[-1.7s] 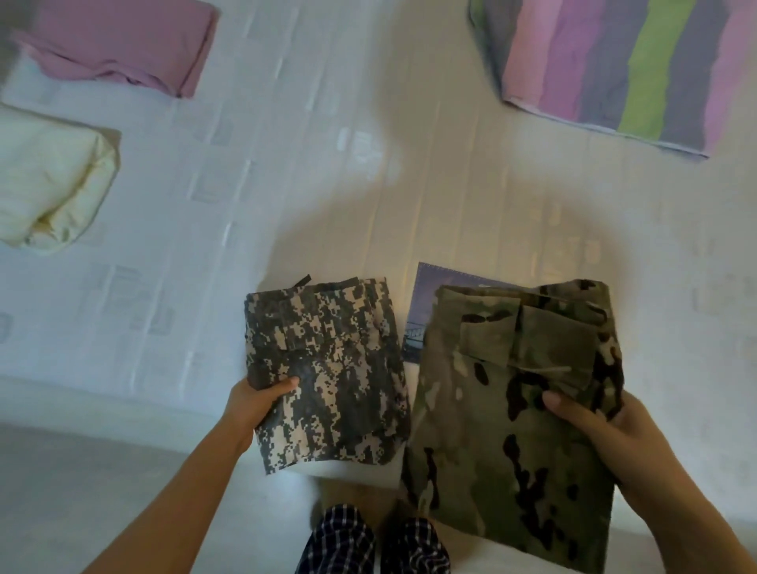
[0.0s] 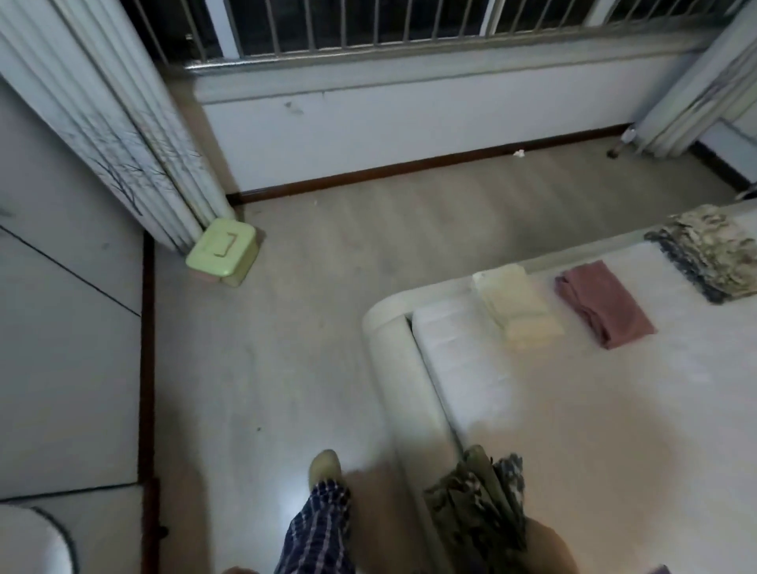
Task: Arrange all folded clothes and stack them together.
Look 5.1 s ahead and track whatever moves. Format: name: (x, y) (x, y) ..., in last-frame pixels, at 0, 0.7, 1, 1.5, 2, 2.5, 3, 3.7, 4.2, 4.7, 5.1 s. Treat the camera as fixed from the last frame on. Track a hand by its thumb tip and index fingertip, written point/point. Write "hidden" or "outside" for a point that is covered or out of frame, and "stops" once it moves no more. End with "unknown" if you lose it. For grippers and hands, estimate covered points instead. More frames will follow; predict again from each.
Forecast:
green multicam folded pants: hidden (388, 272) (392, 215) (438, 201) (516, 189) (538, 170) (499, 240) (508, 267) (569, 275) stops
gray digital camouflage folded pants: hidden (417, 247) (425, 193) (461, 213) (518, 218) (511, 204) (455, 268) (463, 294) (538, 311) (539, 316) (545, 315)
cream folded towel: (517, 305) (517, 305) (517, 305) (517, 305) (517, 305) (517, 305) (517, 305) (543, 285) (603, 295) (597, 297) (610, 285)
pink folded cloth: (604, 304) (604, 304) (604, 304) (604, 304) (604, 304) (604, 304) (604, 304) (604, 304) (604, 304) (630, 341) (656, 308)

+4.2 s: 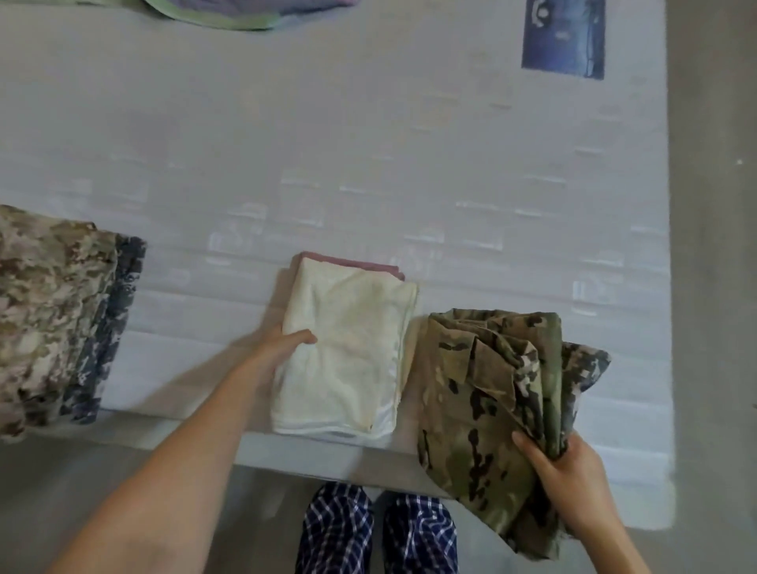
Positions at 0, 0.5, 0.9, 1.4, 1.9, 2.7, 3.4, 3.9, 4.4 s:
green multicam folded pants: (491, 420) (480, 409) (479, 413) (395, 486) outside outside outside outside outside
gray digital camouflage folded pants: (582, 376) (569, 364) (560, 363) (448, 391) (28, 481) outside outside outside outside
cream folded towel: (345, 349) (343, 351) (351, 359) outside outside outside outside outside outside
pink folded cloth: (351, 264) (347, 262) (288, 280) outside outside outside outside outside hidden
left hand: (324, 337)/(311, 330) (315, 334)/(292, 325) (321, 349)/(309, 348) outside outside outside outside outside outside
right hand: (514, 434)/(531, 426) (505, 420)/(527, 419) (498, 415)/(522, 411) (420, 495)/(445, 465) outside outside outside outside outside

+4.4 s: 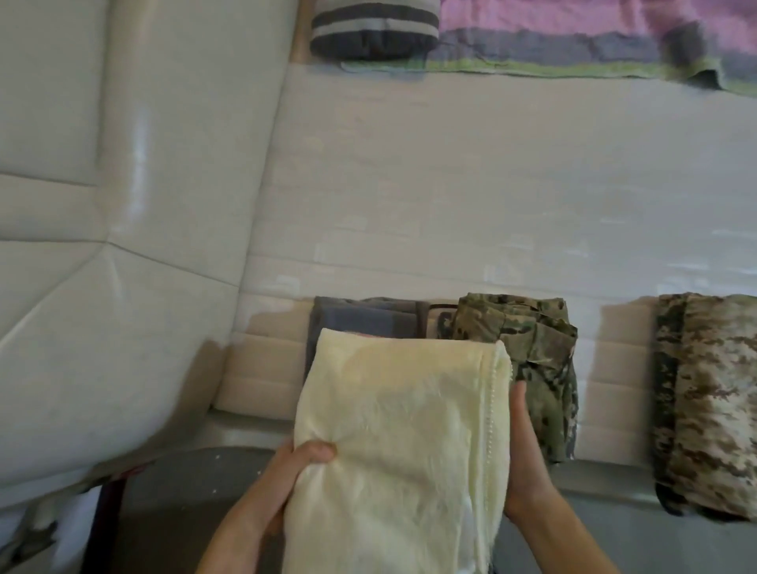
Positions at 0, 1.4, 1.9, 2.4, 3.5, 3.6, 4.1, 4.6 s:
cream folded towel: (402, 456) hidden (242, 435) (368, 371) (368, 291) stops
dark gray folded towel: (367, 320) (370, 364) (392, 371) (526, 400) (356, 374) (354, 372) (300, 376) (300, 376)
tan desert camouflage folded clothes: (712, 405) (712, 405) (712, 405) (712, 405) (712, 405) (712, 405) (712, 405) (735, 405)
right hand: (509, 367)/(435, 379) (359, 371)/(420, 362) (383, 382)/(400, 368) (496, 413)/(548, 406) (360, 366)/(406, 348) (364, 364)/(407, 348) (699, 439)/(697, 436) outside

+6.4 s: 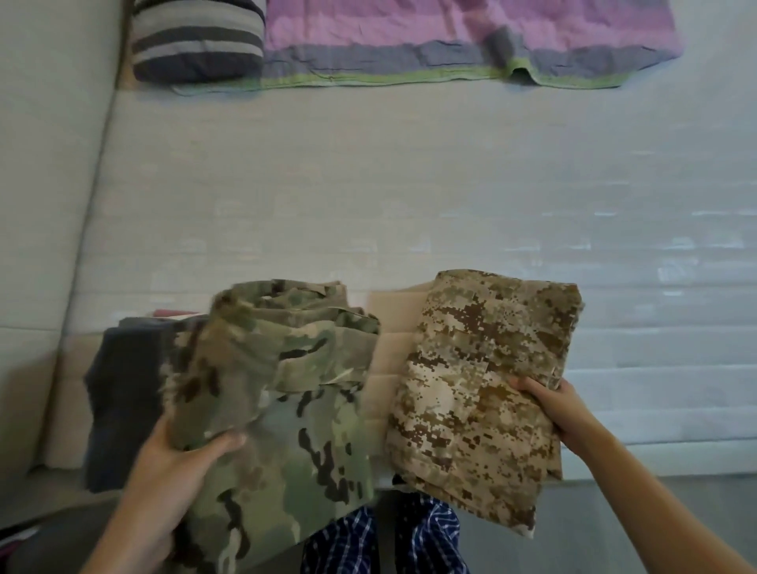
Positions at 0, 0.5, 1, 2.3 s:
green multicam folded pants: (278, 420) (308, 435) (342, 453) (339, 393)
gray digital camouflage folded pants: (177, 367) hidden hidden (415, 418)
tan desert camouflage folded clothes: (485, 396) (340, 399) (278, 288) (278, 288)
right hand: (507, 377)/(519, 370) (370, 375)/(392, 363) (430, 379)/(417, 387) (348, 402)/(363, 364)

